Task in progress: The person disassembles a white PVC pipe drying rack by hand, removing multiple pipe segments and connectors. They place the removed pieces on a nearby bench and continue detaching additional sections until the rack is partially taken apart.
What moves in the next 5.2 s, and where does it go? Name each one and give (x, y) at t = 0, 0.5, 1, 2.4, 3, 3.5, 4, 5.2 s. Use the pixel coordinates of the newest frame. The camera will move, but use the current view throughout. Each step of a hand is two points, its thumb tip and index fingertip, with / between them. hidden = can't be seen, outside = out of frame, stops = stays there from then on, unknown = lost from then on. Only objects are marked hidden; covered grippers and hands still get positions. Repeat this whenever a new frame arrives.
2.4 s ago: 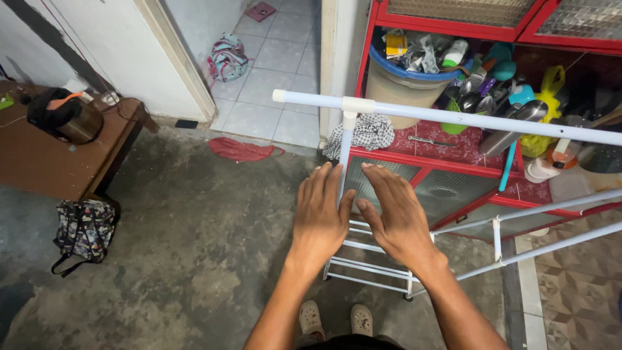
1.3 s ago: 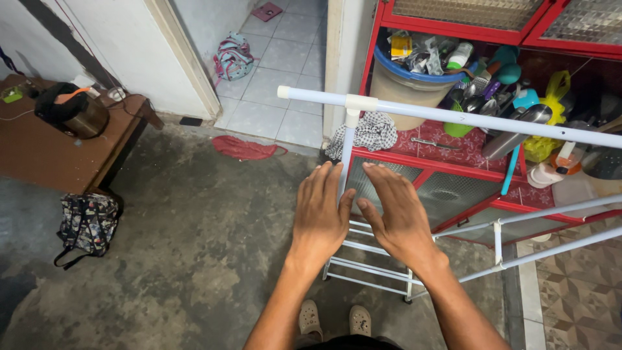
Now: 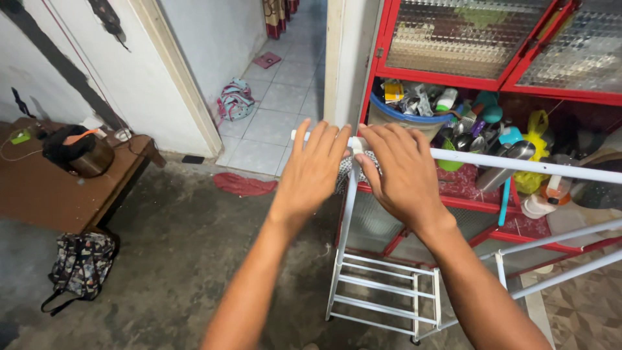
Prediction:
long white pipe: (496, 161) (500, 159) (493, 155) (485, 150) (483, 149) stops
white PVC drying rack frame: (413, 272) (411, 261) (408, 255) (402, 252) stops
left hand: (346, 155)/(345, 126) (345, 145)/(338, 139) (354, 146)/(341, 137) (348, 144)/(343, 148) (347, 148)/(342, 147) (350, 148)/(345, 143) (348, 154)/(347, 143) (339, 148)/(341, 147)
right hand: (359, 160)/(365, 128) (363, 149)/(362, 137) stops

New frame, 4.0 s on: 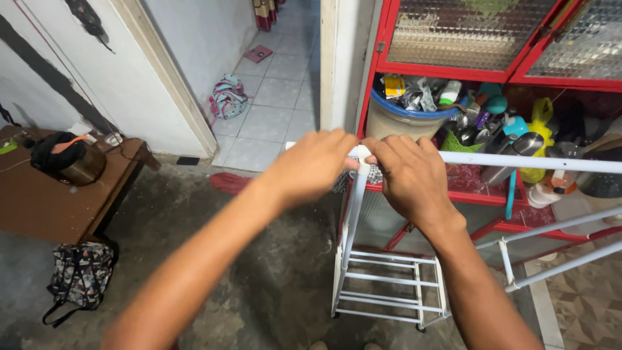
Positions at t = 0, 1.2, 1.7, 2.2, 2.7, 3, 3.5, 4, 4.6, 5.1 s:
short white pipe with end cap: (319, 150) (316, 150) (316, 147) (319, 146) (313, 145) (318, 146) (298, 147) (378, 222) outside outside
long white pipe: (501, 160) (501, 163) (499, 165) (497, 161) (494, 160) (498, 160) (501, 153) (520, 167) stops
white PVC drying rack frame: (416, 264) (416, 260) (413, 260) (416, 254) (410, 258) (414, 266) (407, 268) (320, 252) stops
left hand: (354, 164)/(351, 151) (342, 156)/(344, 154) (353, 157)/(352, 135) (354, 152)/(352, 146) (346, 158)/(343, 149) (348, 162)/(344, 138) (319, 150)/(316, 149) (379, 227)/(382, 215) outside outside
right hand: (369, 155)/(365, 143) (368, 157)/(363, 142) (367, 153)/(363, 142) (370, 151)/(364, 140) (369, 155)/(364, 143) (369, 156)/(366, 143) (374, 154)/(370, 140) (401, 185)/(400, 161) outside outside

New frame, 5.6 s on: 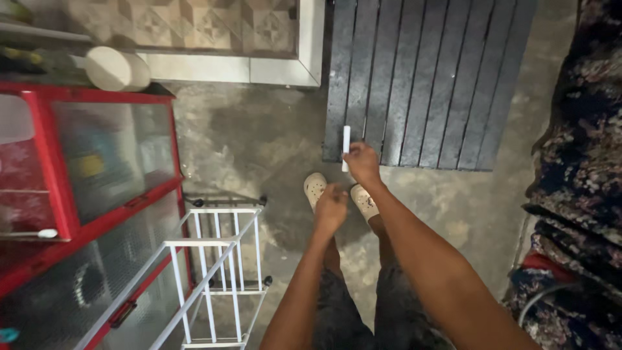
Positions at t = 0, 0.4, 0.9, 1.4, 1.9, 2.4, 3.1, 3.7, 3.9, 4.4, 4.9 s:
short white pipe with end cap: (346, 148) (339, 136) (338, 156) (338, 156) (338, 156) hidden hidden hidden hidden hidden hidden
left hand: (344, 193)/(339, 186) (345, 189)/(344, 184) (309, 205)/(307, 197) outside unknown
right hand: (344, 154)/(349, 149) (336, 143)/(343, 136) (333, 165)/(333, 162) outside unknown

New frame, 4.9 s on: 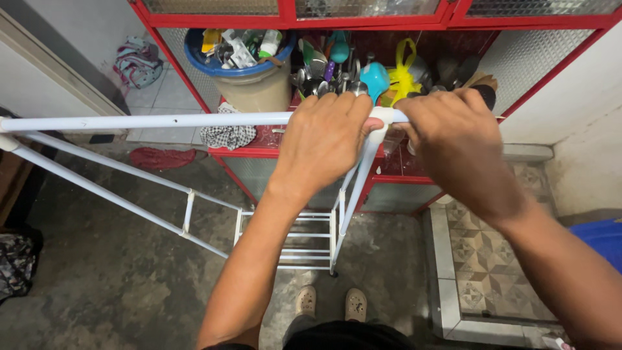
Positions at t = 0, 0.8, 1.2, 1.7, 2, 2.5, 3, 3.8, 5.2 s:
short white pipe with end cap: (435, 115) (433, 115) (434, 115) (435, 113) (435, 116) (437, 116) (445, 118) (447, 120) outside
left hand: (384, 124)/(361, 114) (382, 124)/(359, 118) (382, 125)/(360, 117) (381, 125)/(357, 117) (381, 126)/(357, 118) (380, 126)/(357, 118) (384, 127)/(360, 120) (381, 130)/(362, 120) outside
right hand: (396, 124)/(401, 108) (400, 133)/(417, 131) (393, 136)/(397, 110) (391, 124)/(396, 109) (398, 130)/(403, 126) (389, 139)/(389, 100) (402, 123)/(399, 103) (394, 132)/(402, 113) outside

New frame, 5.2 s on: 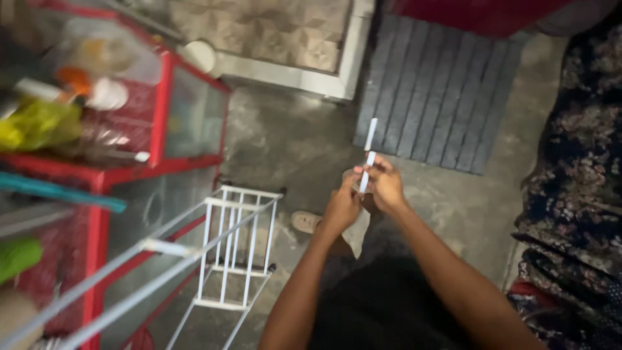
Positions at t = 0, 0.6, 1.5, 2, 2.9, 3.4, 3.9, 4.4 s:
short white pipe with end cap: (366, 173) (376, 135) (371, 142) (371, 142) hidden hidden hidden hidden
white PVC drying rack frame: (199, 267) (199, 267) (199, 267) (199, 267) (199, 267) outside outside outside
left hand: (361, 194)/(358, 174) (365, 185)/(363, 180) (349, 178)/(346, 175) (315, 204)/(309, 195) outside outside outside outside
right hand: (368, 166)/(366, 156) (371, 140)/(378, 138) (366, 144)/(369, 141) (321, 188)/(314, 184) outside outside outside outside

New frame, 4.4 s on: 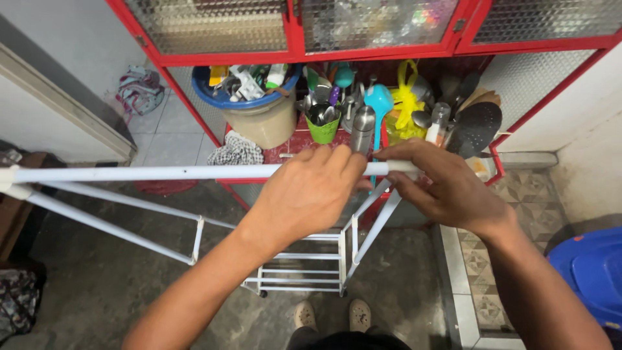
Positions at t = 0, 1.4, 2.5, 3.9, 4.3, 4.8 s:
long white pipe: (199, 172) (201, 165) (202, 166) (209, 165) (170, 176) (174, 175)
white PVC drying rack frame: (282, 241) (106, 298) (79, 276) (86, 273) stops
left hand: (366, 185)/(353, 166) outside/(8, 131) (15, 145)/(47, 157) (16, 145)/(50, 158) (16, 146)/(50, 159) (22, 146)/(51, 159)
right hand: (393, 182)/(382, 152) (21, 184)/(25, 157) (63, 166)/(106, 169) (58, 169)/(82, 161) (33, 182)/(31, 169) (45, 179)/(43, 172)

